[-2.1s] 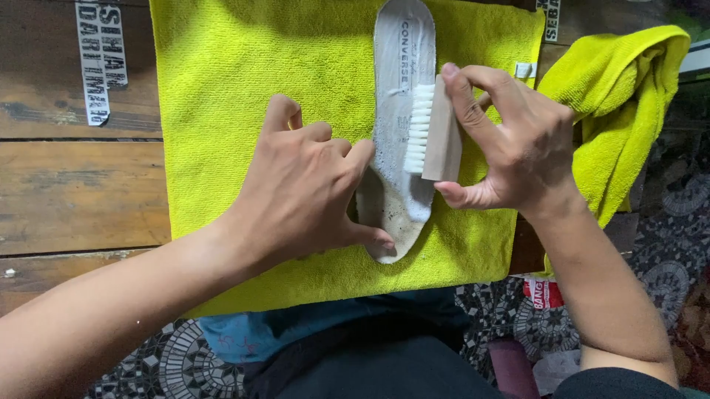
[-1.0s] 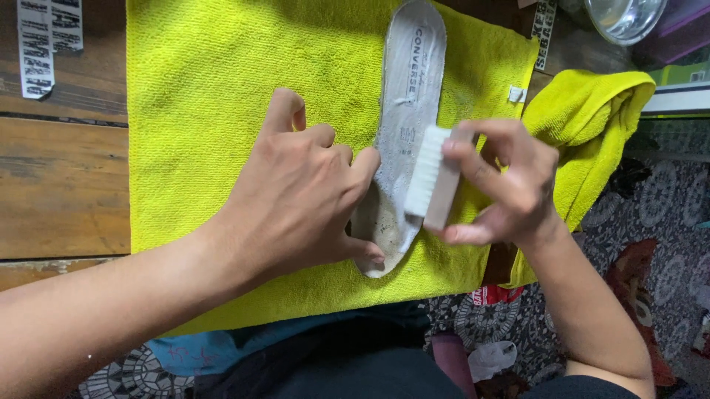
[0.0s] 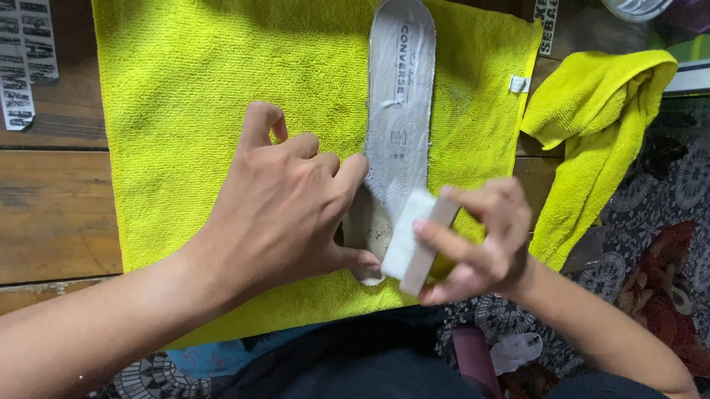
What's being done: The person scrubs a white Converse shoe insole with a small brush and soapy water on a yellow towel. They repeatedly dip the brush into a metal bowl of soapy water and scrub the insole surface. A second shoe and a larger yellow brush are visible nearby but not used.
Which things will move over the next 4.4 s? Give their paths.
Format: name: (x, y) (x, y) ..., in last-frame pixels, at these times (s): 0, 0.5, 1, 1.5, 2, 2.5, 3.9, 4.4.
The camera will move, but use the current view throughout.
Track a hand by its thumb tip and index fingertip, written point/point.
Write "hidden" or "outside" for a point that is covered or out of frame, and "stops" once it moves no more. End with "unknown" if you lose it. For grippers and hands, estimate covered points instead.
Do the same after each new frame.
small wooden brush with white bristles: (419, 241) (428, 235) (435, 214) (427, 220) (427, 195) (400, 223) (418, 190) (380, 240)
left hand: (386, 276)/(325, 194) (381, 273)/(329, 191) (374, 246)/(329, 192) (365, 238)/(322, 198) (355, 235)/(323, 197) (346, 236)/(320, 199) (342, 238)/(321, 202) (336, 230)/(317, 202)
right hand: (409, 292)/(422, 221) (403, 282)/(436, 215) (412, 263)/(436, 185) (403, 277)/(427, 200) (399, 240)/(430, 172) (380, 263)/(404, 206) (391, 226)/(428, 170) (368, 286)/(381, 230)

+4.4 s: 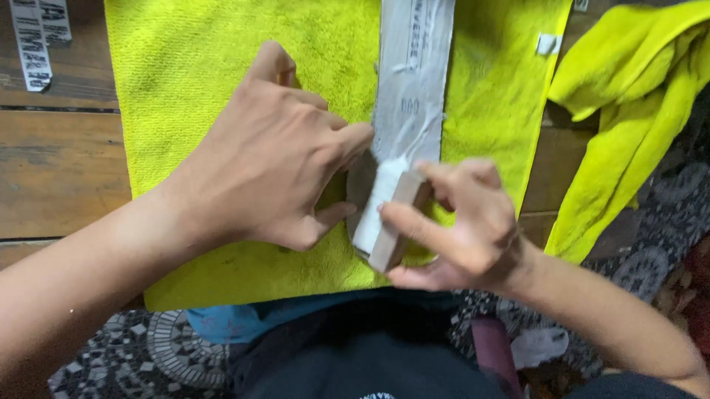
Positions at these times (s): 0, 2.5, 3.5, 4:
small wooden brush with white bristles: (388, 215) hidden outside outside
white Converse insole: (407, 113) (417, 135) stops
left hand: (342, 200)/(324, 170) (349, 221)/(338, 174) (357, 218)/(336, 174) (379, 236)/(333, 175)

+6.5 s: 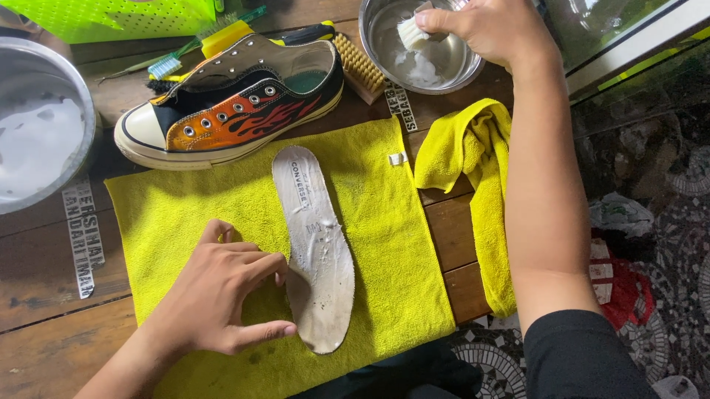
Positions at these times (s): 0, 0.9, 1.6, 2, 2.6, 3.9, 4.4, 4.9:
small wooden brush with white bristles: (418, 30) hidden (411, 30) (426, 13) (393, 237) (304, 284) (285, 307) (289, 327)
white Converse insole: (316, 246) (316, 246) (316, 246) (316, 246) (313, 240) (312, 223) (312, 230) (316, 237)
left hand: (302, 335)/(268, 295) (300, 329)/(269, 290) (300, 331)/(267, 296) (297, 326)/(269, 293) (295, 332)/(264, 293) (281, 264)/(272, 229) (267, 239)/(275, 228) (263, 240)/(276, 228)

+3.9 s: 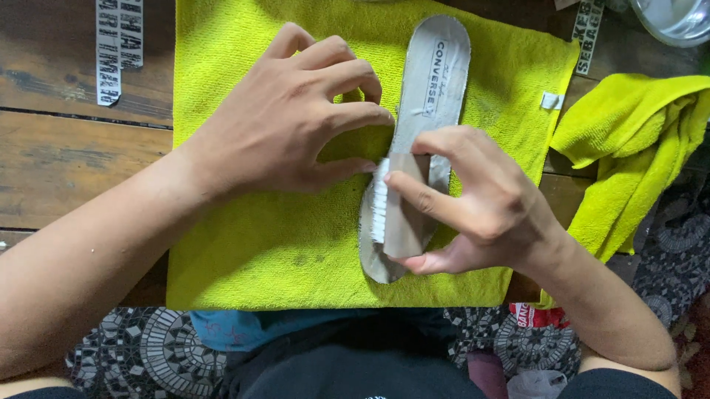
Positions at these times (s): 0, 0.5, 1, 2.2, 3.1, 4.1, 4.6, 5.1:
small wooden brush with white bristles: (399, 207) (379, 228) (378, 254) (433, 183) (402, 240) (404, 225) (445, 147) (436, 183)
white Converse insole: (422, 135) (422, 144) (422, 155) (411, 149) (421, 156) (419, 151) (409, 165) (412, 161)
left hand: (374, 171)/(387, 123) (378, 132)/(392, 122) (372, 131)/(393, 124) (372, 188)/(389, 120) (373, 192)/(389, 124) (383, 196)/(399, 72) (387, 197)/(404, 75) (392, 196)/(405, 76)
right hand: (382, 265)/(387, 186) (376, 292)/(370, 210) (379, 299)/(372, 217) (428, 242)/(444, 131) (401, 287)/(393, 220) (402, 273)/(399, 205) (413, 214)/(439, 143) (411, 226)/(437, 162)

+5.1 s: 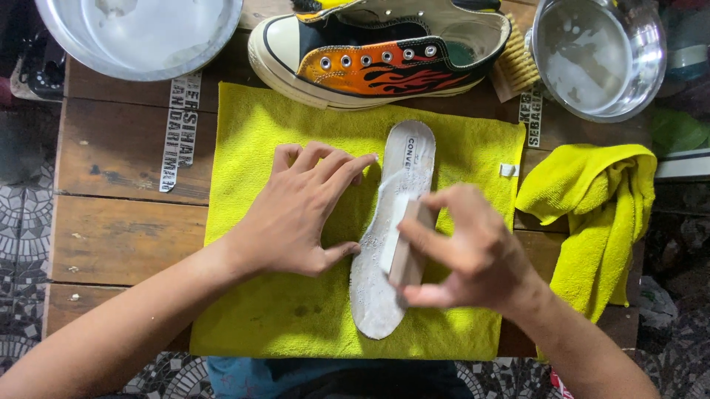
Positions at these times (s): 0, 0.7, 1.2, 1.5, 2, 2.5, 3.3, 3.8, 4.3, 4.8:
small wooden brush with white bristles: (405, 242) (394, 270) (394, 262) (389, 267) (383, 324) (403, 310) (399, 249) (377, 286) (380, 264) (429, 163)
white Converse insole: (389, 224) (388, 225) (388, 227) (390, 229) (396, 239) (396, 238) (388, 230) (392, 224) (390, 228) (394, 233)
left hand: (368, 253)/(373, 163) (363, 257)/(372, 167) (366, 260)/(372, 167) (363, 261)/(373, 169) (360, 259)/(376, 168) (360, 258)/(388, 174) (356, 258)/(372, 159) (359, 260)/(357, 138) stops
right hand: (389, 278)/(403, 225) (382, 311)/(390, 254) (383, 303)/(386, 253) (374, 305)/(384, 260) (375, 343)/(382, 297) (387, 327)/(408, 280) (376, 298)/(389, 249) (361, 335)/(368, 278) (368, 279)/(378, 228) (395, 210)/(418, 156)

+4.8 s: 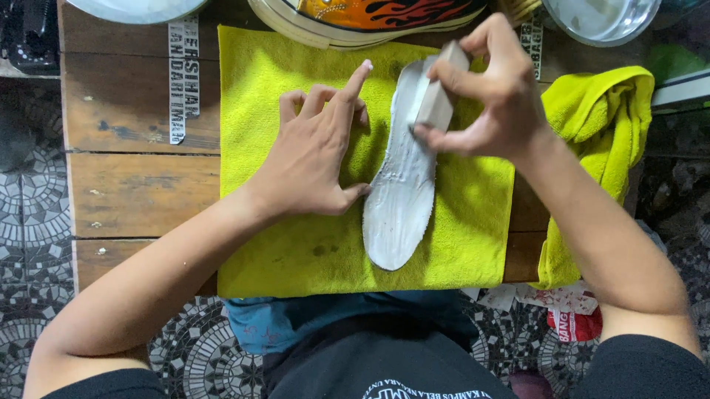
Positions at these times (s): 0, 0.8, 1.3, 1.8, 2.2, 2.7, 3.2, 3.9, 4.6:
small wooden brush with white bristles: (436, 91) (400, 228) (410, 181) (397, 197) (379, 229) (387, 220) (413, 201) (425, 166) (468, 91)
white Converse insole: (405, 164) (405, 163) (399, 162) (400, 162) (406, 167) (404, 168) (408, 158) (402, 178) (411, 173)
left hand: (372, 191)/(362, 65) (370, 193)/(363, 69) (372, 193)/(364, 74) (371, 193)/(365, 76) (370, 190)/(363, 70) (367, 189)/(362, 68) (370, 192)/(366, 72) (371, 195)/(371, 75) (372, 192)/(381, 90)
right hand: (405, 142)/(425, 85) (390, 255)/(394, 207) (388, 233)/(401, 185) (380, 238)/(388, 193) (370, 238)/(380, 189) (372, 256)/(375, 209) (401, 242)/(410, 194) (417, 206)/(418, 152) (452, 136)/(464, 79)

